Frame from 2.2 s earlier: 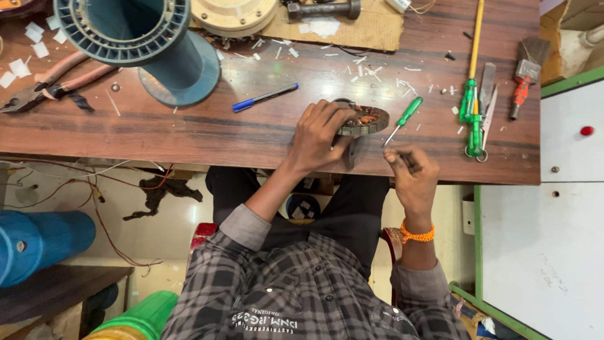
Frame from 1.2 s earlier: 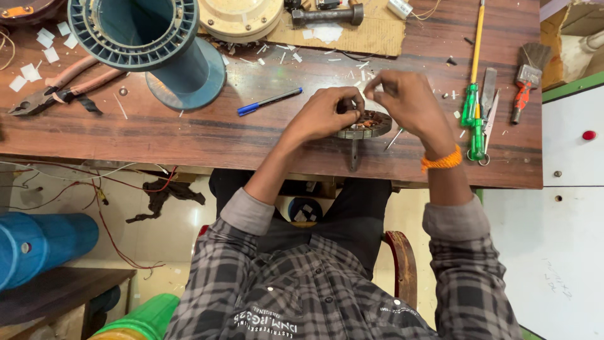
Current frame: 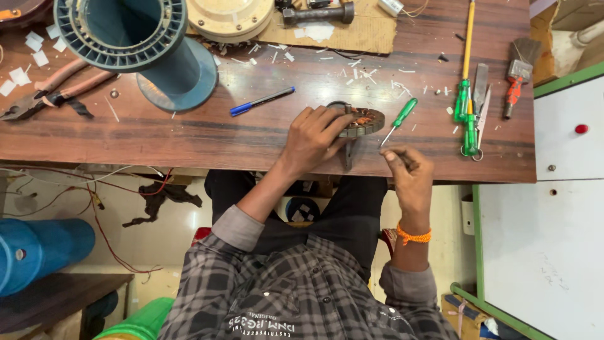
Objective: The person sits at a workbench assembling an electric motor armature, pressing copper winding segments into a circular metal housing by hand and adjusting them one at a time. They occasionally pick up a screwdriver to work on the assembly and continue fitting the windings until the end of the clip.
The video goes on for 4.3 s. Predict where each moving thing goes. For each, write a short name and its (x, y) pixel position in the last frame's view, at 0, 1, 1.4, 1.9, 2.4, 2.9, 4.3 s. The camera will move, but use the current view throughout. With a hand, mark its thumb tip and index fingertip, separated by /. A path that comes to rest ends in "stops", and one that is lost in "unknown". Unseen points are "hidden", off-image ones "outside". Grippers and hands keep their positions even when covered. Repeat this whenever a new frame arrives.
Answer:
left hand: (350, 139)/(351, 115) (349, 135)/(347, 116) (354, 103)/(355, 89) (352, 119)/(357, 108) (349, 134)/(351, 114) (347, 132)/(349, 115) (350, 142)/(350, 115)
right hand: (388, 154)/(383, 155) (348, 90)/(351, 86) (351, 85)/(360, 80) (347, 148)/(356, 144) (384, 140)/(384, 139) (361, 102)/(364, 99) (360, 159)/(359, 155)

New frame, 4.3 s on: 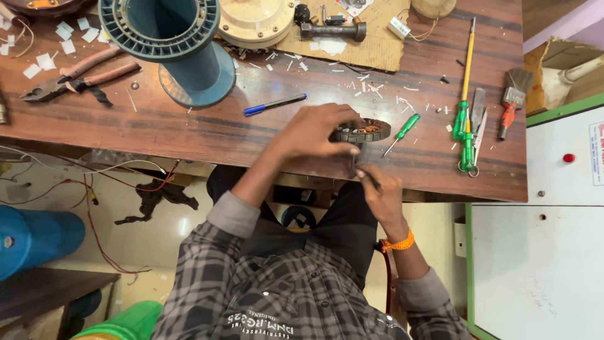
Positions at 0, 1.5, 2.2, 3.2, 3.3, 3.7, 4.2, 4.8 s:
left hand: (354, 152)/(355, 127) (350, 132)/(358, 124) (355, 149)/(359, 126) (359, 150)/(353, 127) (358, 116)/(352, 110) (353, 127)/(363, 116) (354, 152)/(356, 129) (351, 146)/(356, 125)
right hand: (361, 171)/(360, 167) (349, 152)/(360, 146) (390, 161)/(389, 157) (360, 104)/(364, 102) (360, 102)/(368, 99) (354, 133)/(361, 127) (361, 170)/(364, 167) (382, 122)/(384, 123)

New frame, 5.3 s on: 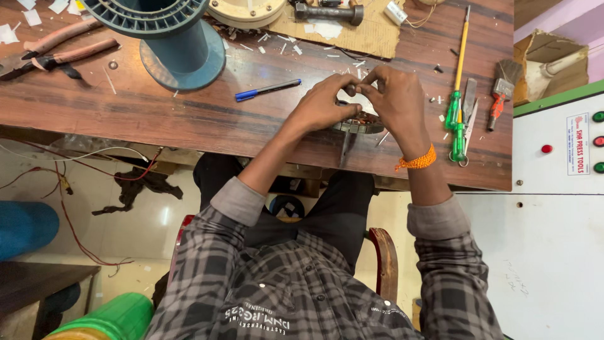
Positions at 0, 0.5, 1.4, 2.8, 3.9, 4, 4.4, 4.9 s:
left hand: (359, 107)/(359, 86) (348, 118)/(359, 112) (339, 136)/(348, 114) (348, 138)/(353, 119) (356, 141)/(344, 119) (350, 102)/(341, 107) (352, 122)/(357, 112) (351, 121)/(360, 113)
right hand: (359, 88)/(369, 83) (352, 133)/(361, 130) (378, 127)/(378, 128) (341, 158)/(349, 158) (361, 97)/(366, 97) (358, 97)/(363, 95) (355, 118)/(362, 117) (353, 139)/(358, 137)

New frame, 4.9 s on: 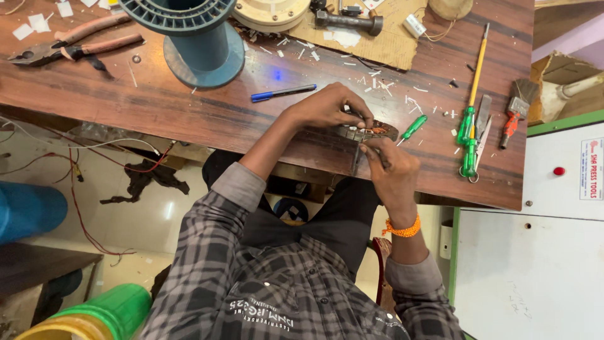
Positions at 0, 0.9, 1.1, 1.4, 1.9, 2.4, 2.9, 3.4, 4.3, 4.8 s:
left hand: (363, 129)/(372, 122) (352, 146)/(365, 125) (351, 143)/(360, 129) (349, 146)/(363, 129) (351, 145)/(361, 128) (363, 149)/(356, 128) (356, 128)/(369, 120) (358, 128)/(369, 122) (359, 151)/(365, 123) (366, 146)/(360, 122)
right hand: (364, 148)/(368, 146) (380, 140)/(381, 137) (377, 130)/(378, 127) (380, 134)/(379, 130) (379, 129)/(379, 126) (370, 90)/(380, 89) (363, 128)/(373, 125) (366, 155)/(368, 153) (394, 129)/(397, 130) (370, 99)/(385, 101)

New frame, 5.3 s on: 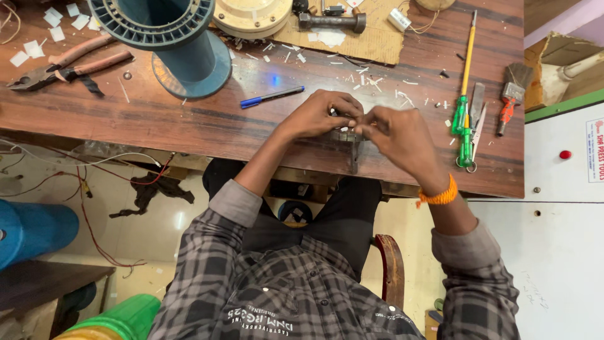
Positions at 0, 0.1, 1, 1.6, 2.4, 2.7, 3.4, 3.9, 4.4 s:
round metal motor stator with copper windings and shaft: (356, 131) (357, 130) (343, 127) (346, 136) (349, 134) (345, 135) (352, 133) stops
left hand: (352, 126)/(361, 119) (352, 126)/(362, 120) (337, 139)/(340, 118) (337, 149)/(344, 129) (344, 140)/(344, 125) (345, 124)/(346, 110) (346, 135)/(355, 119) (341, 148)/(350, 127) (344, 150)/(348, 127)
right hand: (358, 127)/(368, 123) (355, 141)/(363, 134) (349, 164)/(347, 162) (370, 161)/(361, 154) (352, 92)/(353, 89) (354, 105)/(356, 103) (349, 166)/(351, 164) (376, 153)/(375, 151) (353, 104)/(360, 102)

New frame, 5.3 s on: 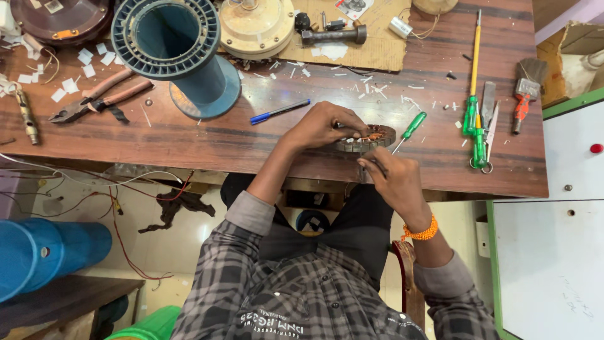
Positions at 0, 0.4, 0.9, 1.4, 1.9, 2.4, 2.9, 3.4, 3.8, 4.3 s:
left hand: (356, 138)/(366, 129) (356, 154)/(359, 132) (353, 150)/(360, 130) (354, 150)/(362, 131) (364, 123)/(362, 105) (359, 135)/(368, 126) (359, 155)/(364, 134) (356, 154)/(364, 134) (363, 155)/(366, 132) (375, 127)/(360, 114)
right hand: (360, 160)/(369, 158) (358, 176)/(361, 177) (383, 158)/(380, 151) (378, 106)/(384, 105) (362, 105)/(371, 101) (361, 166)/(368, 166) (402, 165)/(402, 162) (378, 127)/(382, 127) (390, 127)/(398, 127) (365, 94)/(377, 91)

